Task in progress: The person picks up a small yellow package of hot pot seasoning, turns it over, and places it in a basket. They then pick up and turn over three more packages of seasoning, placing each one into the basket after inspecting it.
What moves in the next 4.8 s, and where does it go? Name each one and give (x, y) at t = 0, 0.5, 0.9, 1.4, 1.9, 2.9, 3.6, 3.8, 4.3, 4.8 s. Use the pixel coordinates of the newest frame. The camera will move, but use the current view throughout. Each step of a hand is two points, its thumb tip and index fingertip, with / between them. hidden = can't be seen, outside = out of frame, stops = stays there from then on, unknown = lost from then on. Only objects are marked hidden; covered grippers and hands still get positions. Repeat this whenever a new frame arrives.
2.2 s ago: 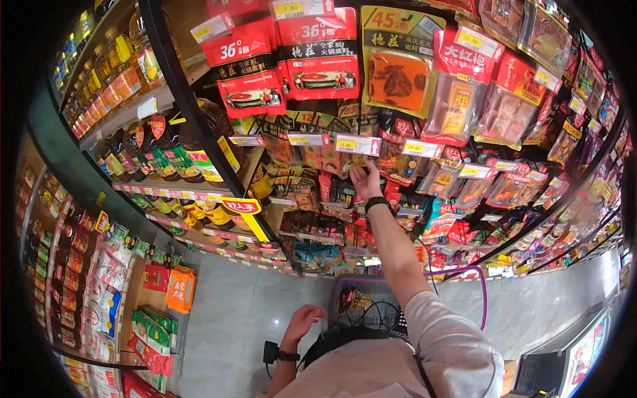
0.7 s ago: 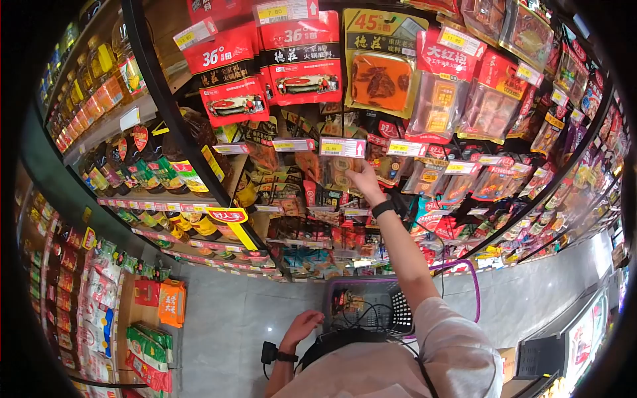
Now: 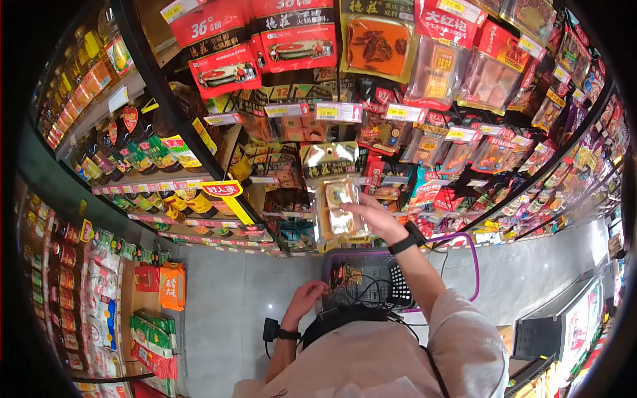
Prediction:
small yellow hot pot seasoning package: (335, 196) (342, 218) (354, 223) (319, 214) (385, 226) (438, 251) (434, 262) (432, 262) (431, 250) (437, 262)
left hand: (322, 287)/(325, 285) (327, 268)/(321, 242) (327, 278)/(324, 251) (339, 277)/(335, 239) (372, 263)/(384, 247) (446, 295)/(435, 273) (444, 301)/(436, 281) (440, 301)/(433, 283) (423, 280)/(424, 264) (420, 292)/(418, 275)
right hand: (347, 206)/(340, 199) (349, 244)/(347, 226) (358, 267)/(363, 237) (339, 291)/(345, 257) (412, 282)/(417, 257) (457, 294)/(454, 277) (453, 300)/(451, 284) (451, 300)/(449, 283) (472, 242)/(455, 225) (464, 206)/(447, 211)

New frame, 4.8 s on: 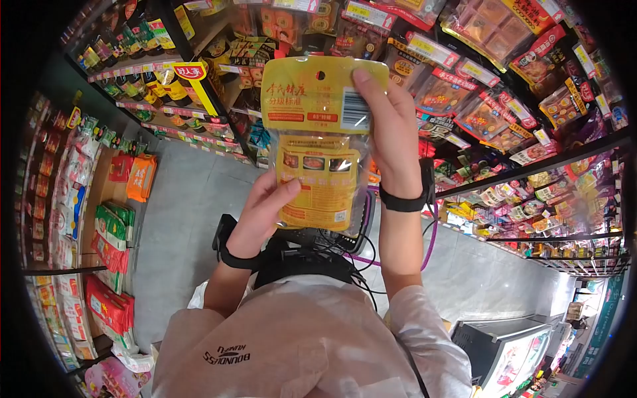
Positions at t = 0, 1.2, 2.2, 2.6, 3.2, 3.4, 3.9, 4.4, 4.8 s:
small yellow hot pot seasoning package: (320, 144) (334, 141) (325, 133) (326, 132) (324, 141) (327, 142) (331, 139) (335, 144) (342, 148)
left hand: (294, 182)/(306, 165) (306, 220)/(299, 157) (304, 212)/(298, 162) (311, 211)/(310, 172) (317, 217)/(316, 179) (320, 220)/(320, 181) (320, 206)/(321, 181) (324, 207)/(328, 180) (329, 214)/(335, 180)
right hand: (364, 71)/(344, 77) (375, 66)/(361, 64) (379, 60)/(365, 59) (387, 61)/(371, 60) (390, 83)/(372, 77) (396, 87)/(377, 78) (388, 75)/(373, 72) (391, 85)/(377, 83) (407, 96)/(391, 89)

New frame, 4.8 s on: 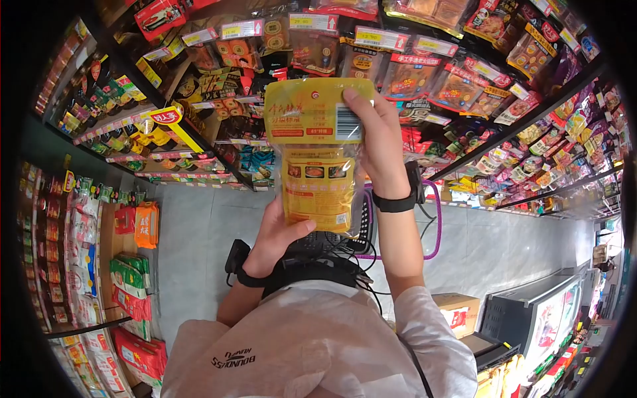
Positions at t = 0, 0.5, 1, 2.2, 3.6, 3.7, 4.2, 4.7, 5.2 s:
small yellow hot pot seasoning package: (318, 156) (300, 180) (304, 218) (316, 214) stops
black and red hot pot seasoning package: (315, 52) (315, 52) (315, 52) (315, 52) (315, 52) (313, 48) (307, 51) (295, 58) (280, 65)
left hand: (312, 222)/(312, 189) (302, 227)/(303, 202) (277, 228)/(276, 222) (276, 263)/(277, 265) (253, 202)/(260, 201) (244, 203)/(251, 201) (238, 202)/(245, 202) (236, 197)/(243, 198) (238, 193)/(245, 195)
right hand: (352, 93)/(336, 90) (300, 141)/(299, 132) (305, 207)/(305, 204) (302, 220)/(303, 221) (319, 71)/(342, 57) (318, 68)/(344, 56) (312, 59)/(329, 57) (311, 68)/(316, 57) (304, 95)/(303, 89)

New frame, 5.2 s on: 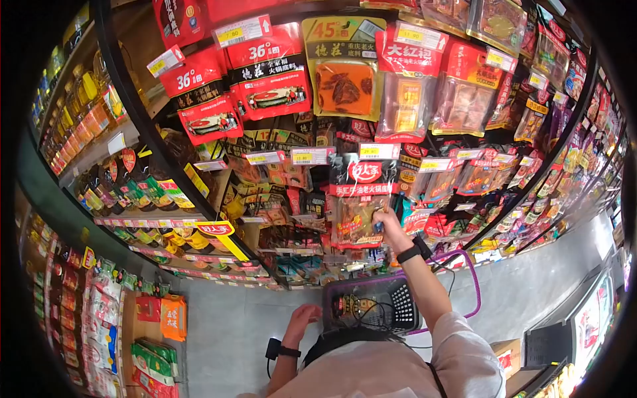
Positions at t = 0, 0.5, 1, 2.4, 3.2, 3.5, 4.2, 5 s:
black and red hot pot seasoning package: (361, 199) (325, 258) (325, 238) (334, 247) (358, 249) (379, 231) (379, 232) (373, 237)
left hand: (311, 307)/(317, 308) (324, 294)/(324, 285) (320, 277)/(317, 264) (312, 278)/(317, 259) (339, 287)/(335, 261) (353, 287)/(342, 252) (356, 287)/(339, 251) (352, 296)/(332, 260)
right hand: (374, 219)/(372, 213) (345, 277)/(340, 272) (358, 269)/(354, 243) (371, 293)/(393, 252) (386, 300)/(391, 265) (400, 283)/(403, 253) (403, 279)/(404, 252) (400, 283)/(395, 258)

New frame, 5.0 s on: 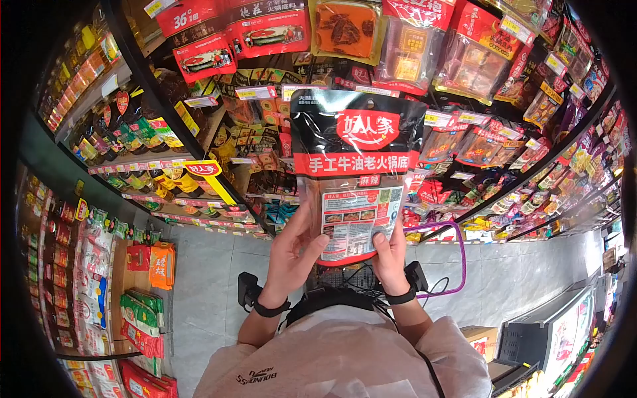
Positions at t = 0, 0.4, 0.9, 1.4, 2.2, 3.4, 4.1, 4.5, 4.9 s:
black and red hot pot seasoning package: (355, 177) (346, 182) (340, 182) (335, 182) (337, 186) (342, 180) (334, 191) (340, 207) (362, 218)
left hand: (325, 239)/(308, 197) (320, 244)/(300, 201) (312, 240)/(295, 199) (308, 233)/(295, 197) (304, 232)/(293, 198) (297, 232)/(291, 191) (285, 245)/(279, 204) (292, 260)/(284, 217) (314, 272)/(305, 229)
right hand: (380, 234)/(379, 207) (374, 235)/(373, 211) (368, 233)/(369, 209) (366, 235)/(372, 206) (367, 249)/(372, 212) (380, 258)/(385, 207) (374, 273)/(379, 219) (379, 286)/(383, 231) (396, 295)/(400, 243)

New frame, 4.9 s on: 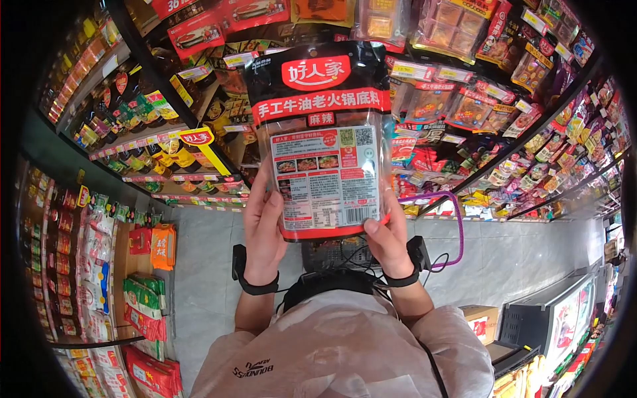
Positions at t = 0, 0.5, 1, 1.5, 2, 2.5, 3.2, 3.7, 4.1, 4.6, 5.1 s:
black and red hot pot seasoning package: (323, 140) (357, 144) (383, 153) (409, 157) (409, 154) (404, 148) (400, 145) (390, 147) (385, 149) (385, 145) (348, 178)
left hand: (275, 190)/(272, 157) (310, 201)/(302, 167) (343, 214)/(330, 176) (375, 214)/(356, 176) (377, 210)/(359, 173) (373, 202)/(354, 167) (369, 195)/(353, 162) (359, 199)/(345, 166) (351, 202)/(335, 168) (365, 202)/(335, 165) (321, 238)/(358, 202)
right hand: (365, 223)/(370, 172) (392, 235)/(401, 181) (415, 242)/(420, 189) (436, 242)/(439, 190) (438, 237)/(439, 186) (436, 231)/(433, 179) (433, 223)/(430, 175) (425, 226)/(421, 177) (420, 227)/(415, 178) (411, 220)/(422, 178) (387, 268)/(384, 244)

